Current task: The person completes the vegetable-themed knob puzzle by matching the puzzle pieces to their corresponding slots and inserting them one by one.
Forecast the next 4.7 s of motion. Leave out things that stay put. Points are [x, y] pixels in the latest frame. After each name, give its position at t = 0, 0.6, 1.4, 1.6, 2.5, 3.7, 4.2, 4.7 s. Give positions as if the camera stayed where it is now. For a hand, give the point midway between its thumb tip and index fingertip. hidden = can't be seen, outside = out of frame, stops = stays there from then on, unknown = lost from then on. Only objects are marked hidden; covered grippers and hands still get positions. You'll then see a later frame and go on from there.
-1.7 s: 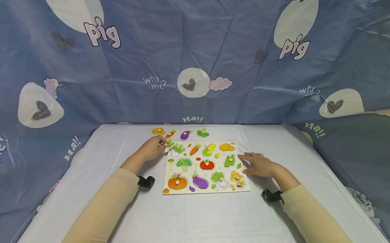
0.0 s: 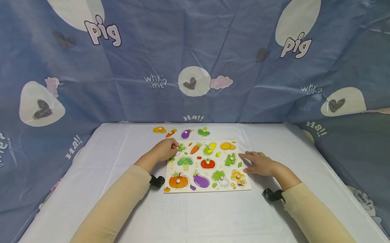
yellow-orange potato puzzle piece: [160, 130] [160, 130] [160, 130] [160, 130] [160, 130] [161, 135] [158, 137] [161, 138]
left hand: [174, 149] [174, 149] [167, 139] [164, 135] [158, 126] [156, 133] [153, 136] [156, 137]

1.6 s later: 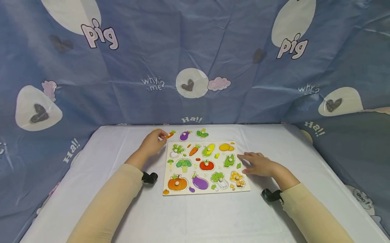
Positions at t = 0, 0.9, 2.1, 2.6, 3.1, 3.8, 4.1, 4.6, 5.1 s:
yellow-orange potato puzzle piece: [158, 132] [158, 132] [159, 137] [156, 140] [159, 140] [174, 145] [181, 147] [197, 146] [210, 146]
left hand: [163, 137] [156, 128] [155, 135] [152, 138] [154, 139] [169, 144] [177, 146] [193, 145] [206, 144]

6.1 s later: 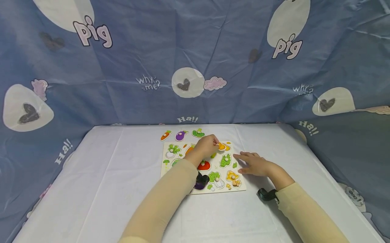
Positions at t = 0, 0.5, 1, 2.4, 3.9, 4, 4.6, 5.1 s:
left hand: [214, 145] [215, 147] [215, 147] [219, 147] [189, 138] [185, 137] [169, 133] [164, 133]

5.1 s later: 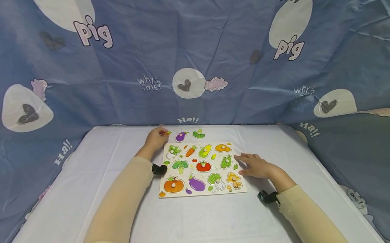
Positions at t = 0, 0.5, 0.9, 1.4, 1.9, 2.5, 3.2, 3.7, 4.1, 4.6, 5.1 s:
orange carrot puzzle piece: [165, 134] [166, 135] [167, 135] [168, 135] [172, 133] [184, 137] [191, 147] [192, 149] stops
left hand: [164, 134] [162, 135] [162, 136] [163, 134] [166, 134] [179, 138] [187, 146] [187, 150] stops

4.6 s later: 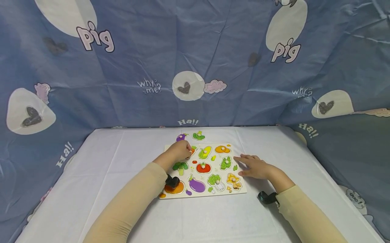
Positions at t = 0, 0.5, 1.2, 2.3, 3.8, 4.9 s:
left hand: [186, 153] [186, 154] [186, 153] [179, 137] [177, 138] [172, 135]

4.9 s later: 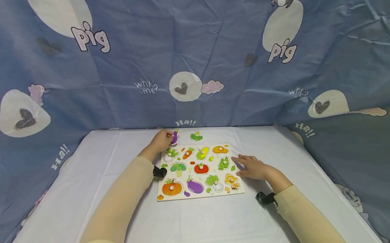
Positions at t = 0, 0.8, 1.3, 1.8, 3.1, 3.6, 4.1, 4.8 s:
purple eggplant puzzle piece: [174, 138] [177, 150] [181, 160] [184, 171] [191, 184] [190, 185] [195, 186] [196, 187]
left hand: [169, 136] [173, 147] [177, 158] [181, 169] [186, 181] [186, 181] [189, 184] [190, 186]

